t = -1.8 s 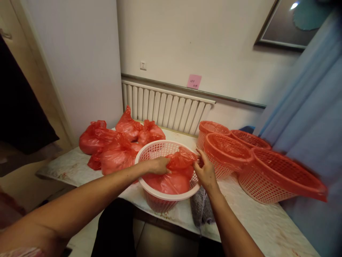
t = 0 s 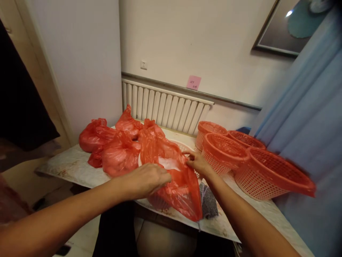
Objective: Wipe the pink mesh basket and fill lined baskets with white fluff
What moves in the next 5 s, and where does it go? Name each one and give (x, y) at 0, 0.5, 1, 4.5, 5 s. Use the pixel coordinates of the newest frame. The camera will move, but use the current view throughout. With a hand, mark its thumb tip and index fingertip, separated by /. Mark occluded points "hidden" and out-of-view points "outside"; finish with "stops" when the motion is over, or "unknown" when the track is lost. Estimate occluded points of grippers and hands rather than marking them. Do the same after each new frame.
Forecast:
pink mesh basket: (167, 183) (167, 183) (167, 183) (174, 123) (167, 125)
red plastic bag of white fluff: (171, 171) (173, 170) (172, 169) (177, 115) (168, 119)
left hand: (163, 182)/(163, 189) (147, 202)/(164, 202) (143, 187)/(152, 191) unknown
right hand: (187, 163)/(181, 155) (204, 159)/(204, 155) (200, 158)/(198, 158) (179, 122)/(179, 124) (169, 124)/(170, 123)

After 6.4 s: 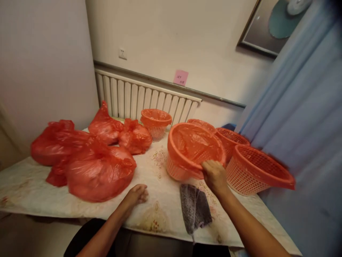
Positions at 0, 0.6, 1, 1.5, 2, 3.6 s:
pink mesh basket: (192, 153) (167, 178) stops
empty red plastic liner bag: (196, 145) (169, 166) (171, 165) (168, 164) (169, 164) (170, 160)
left hand: (147, 186)/(147, 188) (147, 194)/(144, 193) (154, 167)/(150, 171) (151, 163)/(149, 167) (153, 165)/(155, 168) unknown
right hand: (203, 165)/(203, 171) (177, 207)/(174, 193) (181, 200)/(173, 194) (189, 196)/(184, 188) (192, 194)/(185, 193) (200, 161)/(202, 160)

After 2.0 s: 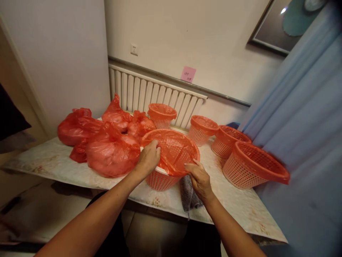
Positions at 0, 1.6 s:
right hand: (189, 172)/(183, 171) (199, 150)/(201, 150)

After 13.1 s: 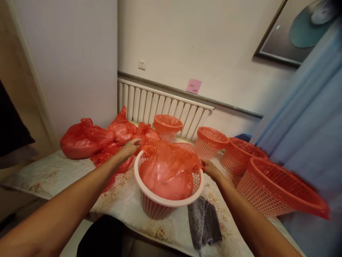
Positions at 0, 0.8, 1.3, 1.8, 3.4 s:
pink mesh basket: (167, 184) (167, 184) (167, 184) (166, 182) (199, 166)
red plastic bag of white fluff: (168, 170) (171, 175) (170, 180) (169, 175) (200, 159)
small red plastic bag of white fluff: (146, 133) (146, 133) (146, 133) (146, 133) (153, 144)
left hand: (146, 142)/(145, 139) (139, 168)/(142, 169) (130, 182)/(139, 178) (131, 187)/(135, 185) (149, 144)/(154, 143)
right hand: (196, 165)/(195, 162) (204, 197)/(206, 199) (183, 226)/(176, 229) (185, 215)/(181, 213) (208, 173)/(211, 174)

